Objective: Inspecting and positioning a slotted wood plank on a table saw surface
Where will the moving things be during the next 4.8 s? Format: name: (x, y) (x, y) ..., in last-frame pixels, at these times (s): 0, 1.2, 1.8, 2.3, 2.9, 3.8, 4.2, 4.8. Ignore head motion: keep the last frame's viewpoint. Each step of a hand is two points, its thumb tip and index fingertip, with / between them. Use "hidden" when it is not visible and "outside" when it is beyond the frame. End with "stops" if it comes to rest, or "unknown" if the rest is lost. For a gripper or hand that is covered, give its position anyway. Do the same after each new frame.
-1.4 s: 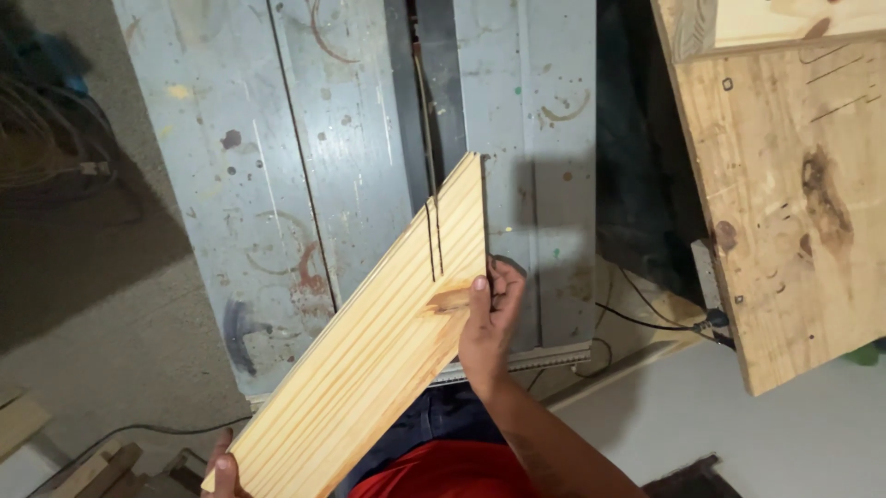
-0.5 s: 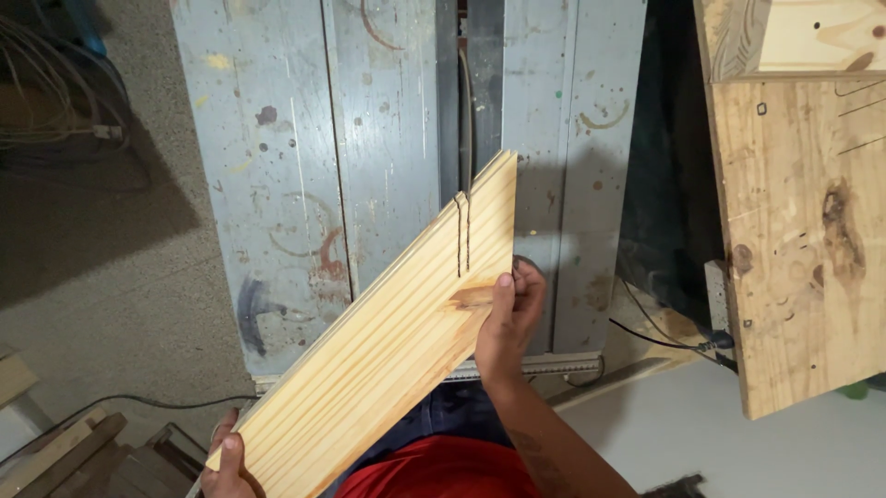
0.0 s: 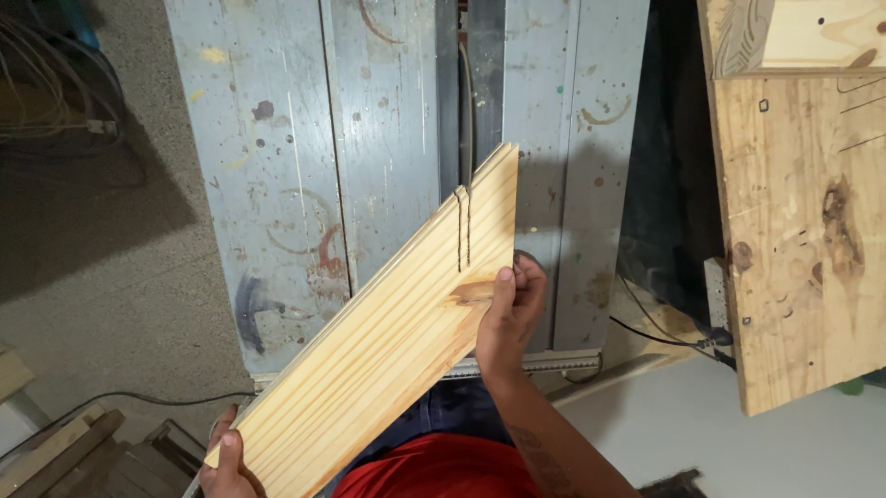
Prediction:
slotted pine plank with angled ends: (379, 340) (376, 334) (377, 345) (377, 373) (387, 379) (382, 372) (382, 361) (385, 350)
left hand: (227, 429)/(231, 406) (222, 431)/(230, 403) (245, 433)/(243, 415) (251, 459)/(254, 440) (258, 463)/(257, 443) (251, 452)/(258, 429) (245, 454)/(248, 426) (249, 433)/(261, 413)
right hand: (509, 277)/(513, 264) (503, 268)/(512, 257) (506, 283)/(509, 270) (504, 317)/(510, 297) (516, 331)/(517, 314) (513, 317)/(518, 297) (512, 306)/(516, 288) (514, 293)/(519, 277)

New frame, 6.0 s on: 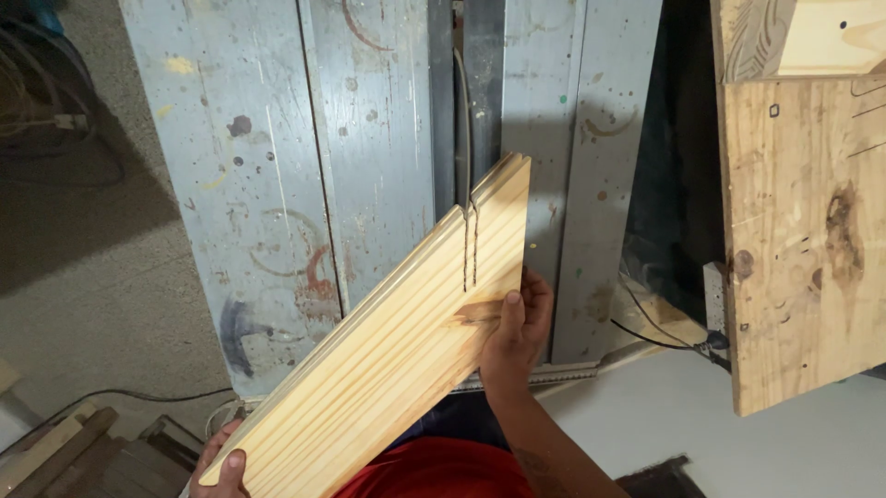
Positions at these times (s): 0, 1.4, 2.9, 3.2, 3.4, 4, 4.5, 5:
slotted pine plank with angled ends: (381, 350) (381, 343) (413, 478) (412, 474) (411, 466) (434, 492) outside outside
left hand: (236, 445)/(235, 420) (255, 441)/(236, 441) unknown
right hand: (516, 294)/(521, 273) (517, 288)/(522, 267) (553, 413)/(534, 385) (539, 416)/(531, 375) (535, 414)/(528, 373) (528, 476)/(532, 419) outside/(512, 467) outside

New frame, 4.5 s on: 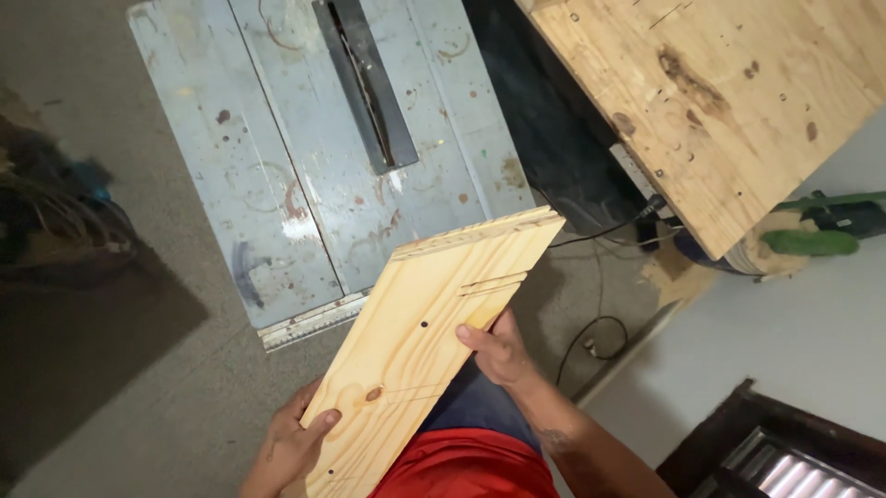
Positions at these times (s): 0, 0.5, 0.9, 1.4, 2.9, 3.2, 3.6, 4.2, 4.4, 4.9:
slotted pine plank with angled ends: (408, 357) (391, 323) (378, 331) (354, 416) (397, 255) (376, 228) (382, 232) (378, 210) stops
left hand: (336, 410)/(333, 375) (318, 386)/(314, 350) (319, 402)/(320, 363) (296, 470)/(288, 338) (298, 249)/(236, 254) (273, 199)/(250, 188) (275, 200)/(251, 187) (276, 173)/(249, 158) stops
right hand: (459, 330)/(465, 279) (442, 332)/(439, 269) (435, 358)/(433, 271) outside/(320, 359) (555, 280)/(545, 282) (528, 273)/(518, 280) (539, 278)/(528, 290) (542, 257)/(534, 279) (539, 250)/(529, 271) (538, 242)/(528, 262)

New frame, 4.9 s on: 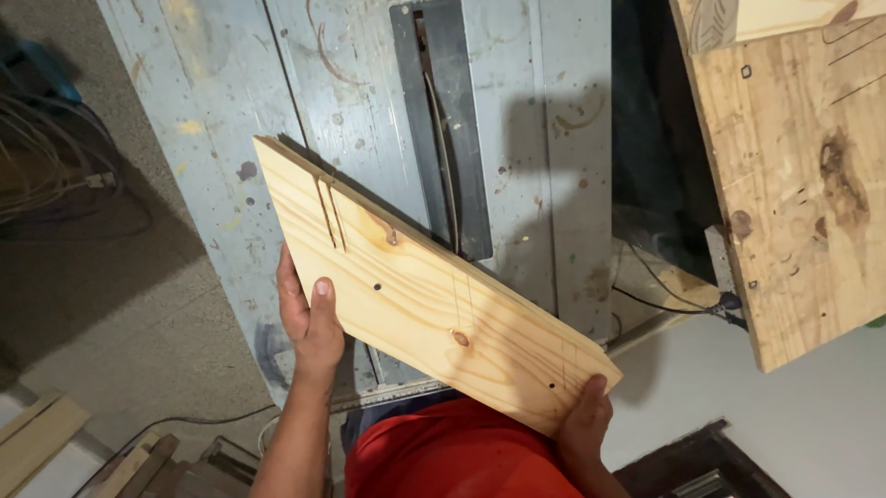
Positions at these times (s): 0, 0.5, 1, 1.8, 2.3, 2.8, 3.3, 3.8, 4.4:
slotted pine plank with angled ends: (433, 308) (432, 306) (432, 307) (432, 301) (432, 299) (431, 297) (430, 292) (428, 287) (426, 281)
left hand: (322, 283)/(288, 243) (318, 280)/(285, 241) (319, 279)/(286, 238) (317, 273)/(286, 233) (317, 271)/(285, 230) (315, 267)/(282, 229) (314, 261)/(281, 222) (311, 255)/(278, 218) (307, 251)/(277, 214)
right hand: (605, 378)/(581, 370) (603, 376)/(579, 369) (605, 377)/(575, 368) (605, 370)/(579, 371) (604, 369)/(581, 366) (603, 368)/(573, 365) (602, 367)/(580, 361) (599, 363)/(579, 359) (600, 359)/(605, 355)

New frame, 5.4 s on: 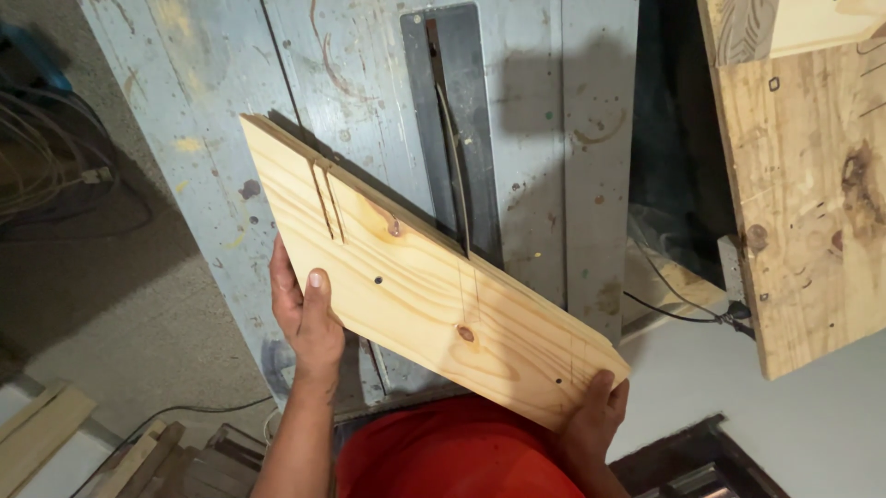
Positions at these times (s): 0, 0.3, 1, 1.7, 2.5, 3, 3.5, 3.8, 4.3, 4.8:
slotted pine plank with angled ends: (436, 299) (433, 296) (429, 288) (428, 282) (427, 280) (428, 279) (429, 284) (428, 278) stops
left hand: (316, 276)/(282, 234) (313, 274)/(279, 234) (309, 265)/(273, 225) (306, 258)/(272, 217) (307, 258)/(271, 216) (307, 256)/(272, 213) (309, 263)/(275, 221) (308, 256)/(273, 214) stops
right hand: (611, 375)/(594, 375) (612, 371)/(595, 366) (609, 363)/(600, 349) (609, 360)/(595, 347) (610, 359)/(596, 349) (611, 357)/(598, 352) (611, 361)/(595, 355) (610, 356)/(597, 353) (613, 353)/(594, 352) (612, 356)/(597, 344)

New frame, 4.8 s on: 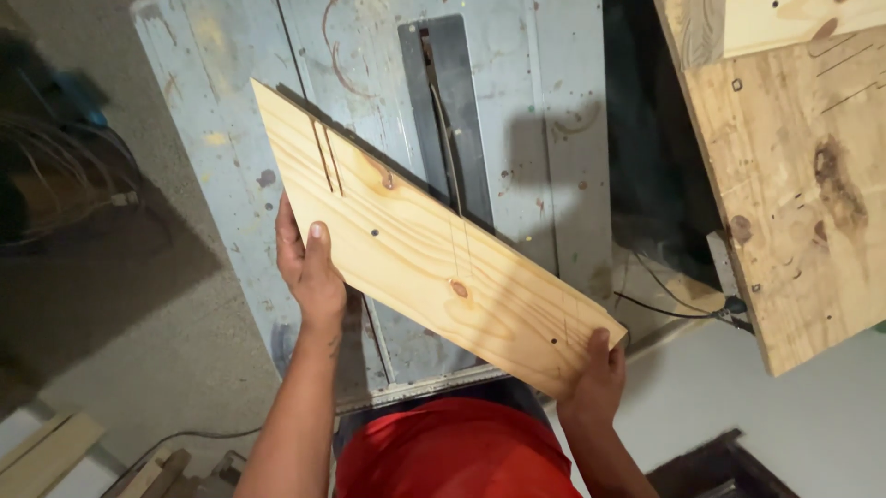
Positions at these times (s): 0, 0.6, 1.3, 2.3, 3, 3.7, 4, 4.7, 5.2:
slotted pine plank with angled ends: (428, 256) (427, 253) (427, 250) (426, 248) (427, 251) (453, 339) (460, 333) (458, 314) (458, 310)
left hand: (316, 228)/(287, 193) (316, 226)/(286, 191) (315, 224)/(284, 190) (314, 222)/(285, 187) (317, 226)/(289, 188) (352, 324)/(323, 290) (355, 316)/(327, 278) (352, 291)/(323, 253) (349, 289)/(320, 254)
right hand: (605, 330)/(592, 324) (607, 327)/(592, 328) (605, 324)/(591, 325) (608, 324)/(593, 331) (607, 329)/(589, 333) (622, 395)/(605, 382) (631, 389)/(616, 369) (628, 376)/(612, 359) (628, 372)/(611, 360)

